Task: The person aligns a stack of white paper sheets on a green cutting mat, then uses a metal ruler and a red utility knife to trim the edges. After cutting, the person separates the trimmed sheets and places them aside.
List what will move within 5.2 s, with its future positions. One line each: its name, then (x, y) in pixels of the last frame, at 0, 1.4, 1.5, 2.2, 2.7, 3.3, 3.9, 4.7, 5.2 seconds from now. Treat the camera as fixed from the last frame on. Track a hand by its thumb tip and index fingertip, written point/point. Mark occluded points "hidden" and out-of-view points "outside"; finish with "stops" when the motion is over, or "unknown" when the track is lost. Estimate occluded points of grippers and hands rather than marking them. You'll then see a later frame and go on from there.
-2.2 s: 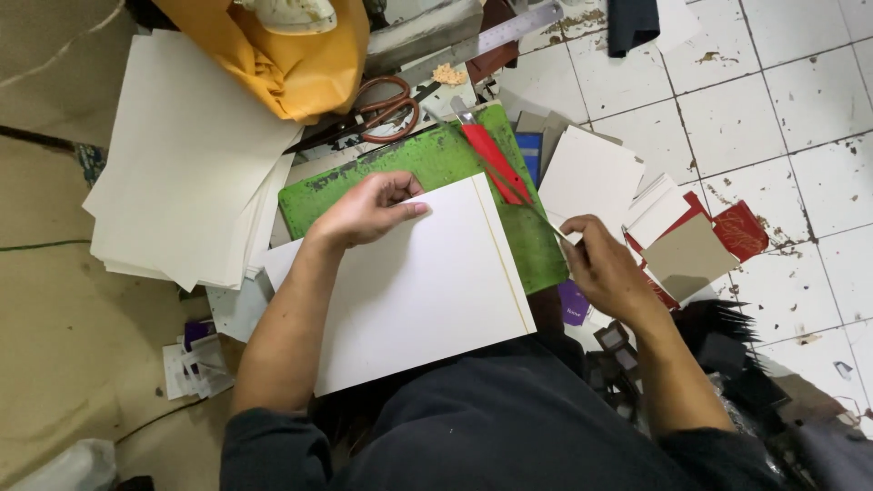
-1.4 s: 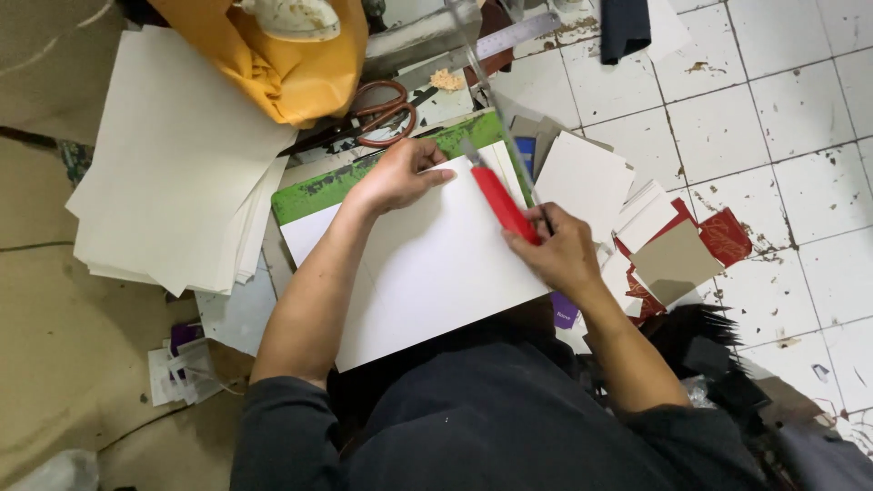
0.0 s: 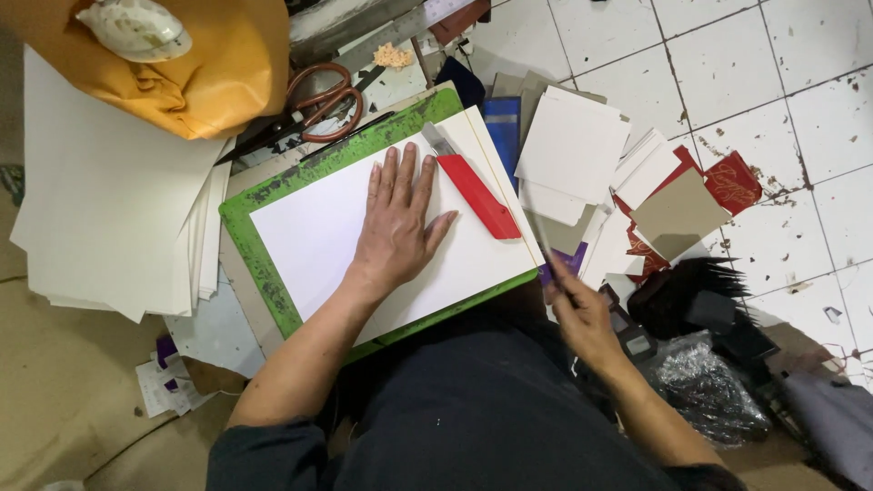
stack of white paper sheets with an orange line: (398, 229) (398, 229) (398, 229) (398, 229) (398, 229) (398, 229) (398, 229) (400, 233) (420, 266)
metal ruler: (528, 211) (531, 199) (520, 210) (526, 200) (418, 155) (297, 192) (103, 162) (144, 173) (144, 173)
red utility knife: (473, 188) (473, 188) (473, 188) (473, 188) (470, 179) (364, 182) (142, 139) (183, 141) (183, 141)
left hand: (456, 214)/(432, 159) (455, 213)/(431, 157) (454, 213)/(430, 158) (454, 214)/(430, 159) (391, 267)/(368, 234) (324, 377)/(325, 378) (352, 394)/(361, 374) (443, 349)/(456, 331) (420, 351)/(440, 363)
right hand: (556, 294)/(549, 255) (555, 288)/(555, 252) (547, 293)/(543, 256) (555, 281)/(554, 241) (470, 225)/(498, 197) (393, 213)/(390, 184) (179, 179)/(163, 141) (367, 180)/(361, 161) (395, 203)/(405, 201)

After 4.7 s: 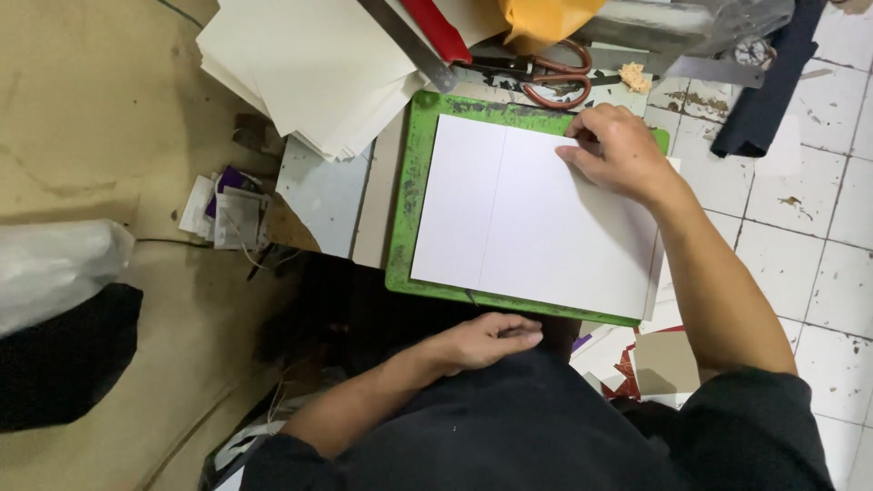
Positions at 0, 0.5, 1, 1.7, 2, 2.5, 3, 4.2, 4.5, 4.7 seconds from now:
stack of white paper sheets with an orange line: (540, 218) (543, 257) (508, 244) (447, 215) (445, 213) (442, 212) (450, 210) (456, 210) stops
left hand: (541, 335)/(540, 330) (519, 326)/(528, 347) (437, 209)/(449, 203) (419, 142)/(424, 127) (322, 181)/(299, 154) (322, 221)/(306, 195) (325, 205)/(308, 180) (332, 194)/(315, 164) (331, 207)/(316, 176) (344, 270)/(329, 239)
right hand: (567, 155)/(572, 137) (582, 189)/(586, 193) (586, 288)/(589, 290) (489, 339)/(473, 318) (562, 232)/(571, 214) (556, 214)/(564, 189) (563, 188)/(574, 160) (549, 188)/(559, 166) (549, 191)/(560, 166) (556, 200)/(567, 174)

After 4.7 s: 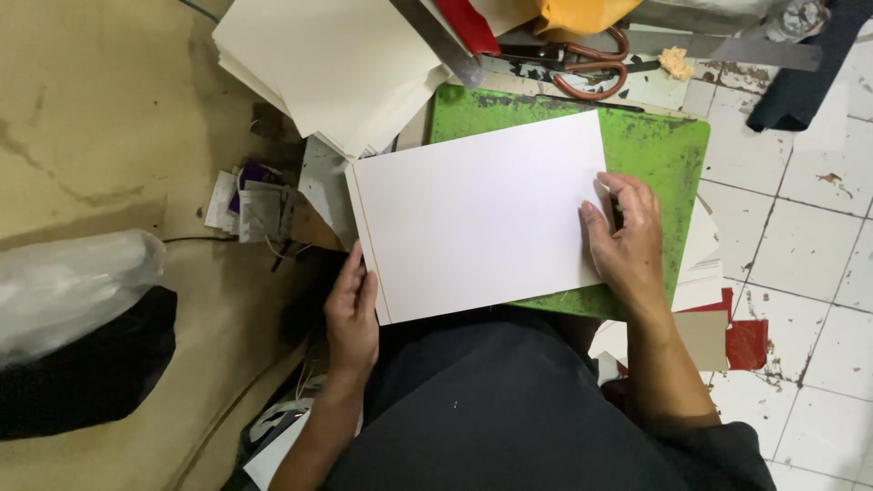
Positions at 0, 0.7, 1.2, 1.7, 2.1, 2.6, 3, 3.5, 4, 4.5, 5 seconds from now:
stack of white paper sheets with an orange line: (486, 217) (485, 220) (485, 221) (489, 223) (502, 225) (499, 224) (499, 224) (496, 224) (493, 223) stops
metal ruler: (419, 16) (419, 16) (419, 16) (419, 16) (419, 16) (419, 16) (419, 16) (419, 16) (419, 16) (419, 16) outside
red utility knife: (464, 19) (464, 19) (464, 19) (464, 19) (464, 19) (464, 19) (464, 19) (464, 19) (464, 19) outside outside
small pale orange snack piece: (675, 63) (675, 63) (671, 61) (794, 158) hidden hidden hidden hidden hidden hidden hidden
left hand: (370, 276)/(354, 243) (384, 335)/(373, 312) (380, 331)/(371, 311) (372, 279)/(356, 255) (361, 203)/(344, 176) (363, 196)/(344, 167) (423, 192)/(422, 172) (523, 153)/(523, 135) (522, 153)/(524, 140) (511, 159)/(517, 133) (514, 157)/(515, 140)
right hand: (587, 206)/(599, 179) (650, 146)/(665, 128) (680, 79)/(689, 69) (791, 180)/(811, 168) outside (616, 247)/(611, 228) (532, 295)/(537, 267) (523, 298)/(519, 289) (526, 295)/(518, 286) (440, 43)/(451, 12) (455, 8)/outside

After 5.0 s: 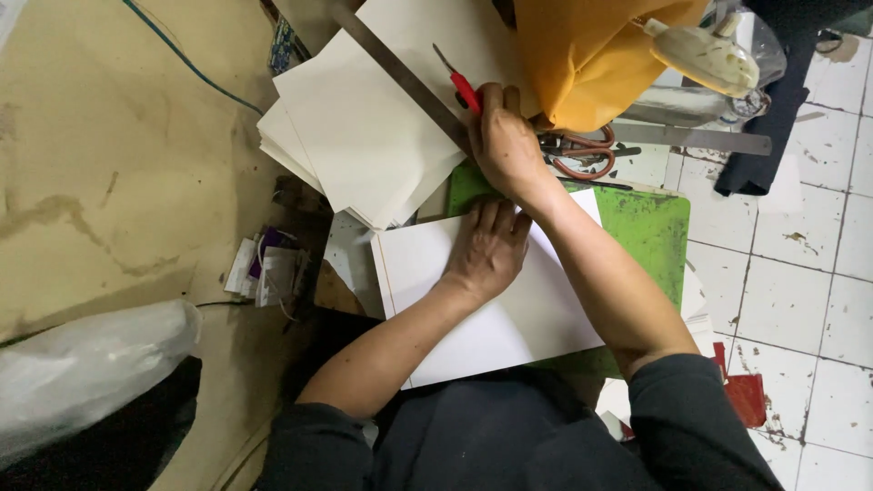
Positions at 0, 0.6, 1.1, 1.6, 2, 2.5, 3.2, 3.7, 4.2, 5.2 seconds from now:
metal ruler: (406, 82) (518, 161) (566, 278) (536, 277) stops
red utility knife: (467, 93) (608, 236) (602, 395) (573, 397) (564, 392) (571, 386) stops
right hand: (470, 111)/(483, 103) (575, 254)/(586, 266) (577, 400)/(608, 356) (557, 399)/(572, 357) (554, 396)/(567, 354) (556, 388)/(574, 351) stops

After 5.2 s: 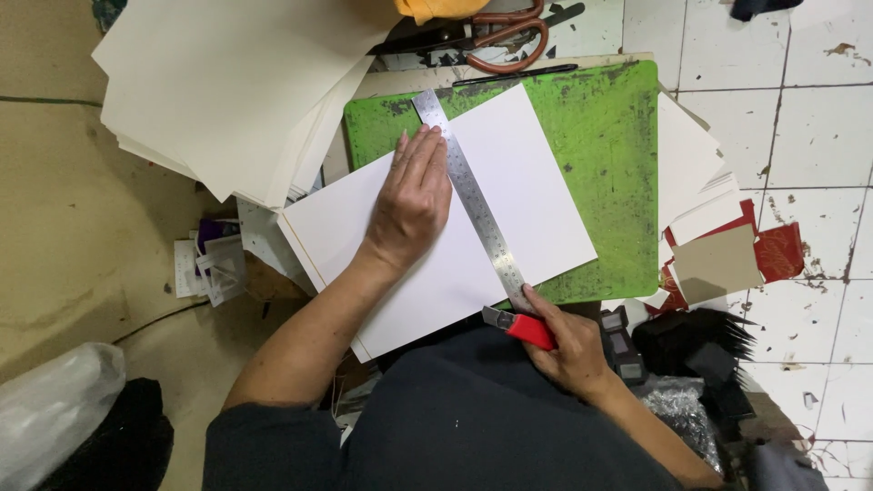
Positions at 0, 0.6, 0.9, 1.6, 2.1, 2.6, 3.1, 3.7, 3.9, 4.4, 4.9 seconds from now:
red utility knife: (529, 329) (529, 328) (529, 328) (529, 331) (530, 328) (529, 327) (530, 324) (485, 180) (471, 162) (463, 159) (481, 194)
left hand: (440, 170)/(447, 149) (438, 171)/(446, 147) (439, 171)/(446, 149) (440, 170)/(447, 150) (440, 170)/(447, 149) (440, 168)/(448, 149) (496, 226)/(447, 153) (495, 253)/(449, 168) (480, 250)/(450, 165) (477, 245)/(450, 164) (491, 256)/(453, 165)
right hand: (520, 331)/(521, 289) (520, 330)/(521, 287) (521, 331)/(523, 289) (523, 333)/(524, 291) (527, 333)/(530, 294) (525, 333)/(528, 293) (526, 332)/(525, 293) (503, 225)/(495, 169) (493, 213)/(481, 154) (482, 213)/(466, 146) (499, 248)/(486, 188)

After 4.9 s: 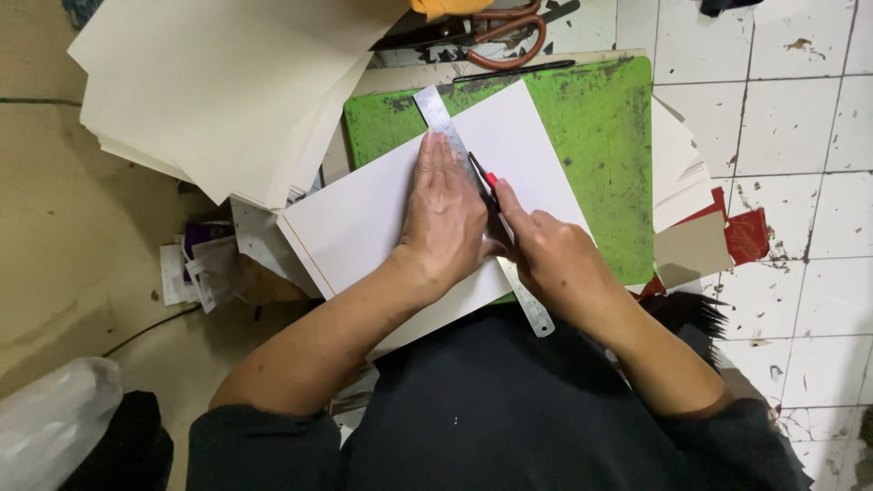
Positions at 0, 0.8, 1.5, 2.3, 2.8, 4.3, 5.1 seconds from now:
red utility knife: (492, 188) (563, 322) (478, 152) (521, 248) (557, 321) (478, 163) (555, 321)
right hand: (511, 241)/(498, 182) (603, 393)/(575, 326) (505, 204)/(486, 144) (555, 310)/(528, 246) (592, 394)/(568, 326) (491, 232)/(484, 159) (596, 390)/(566, 327)

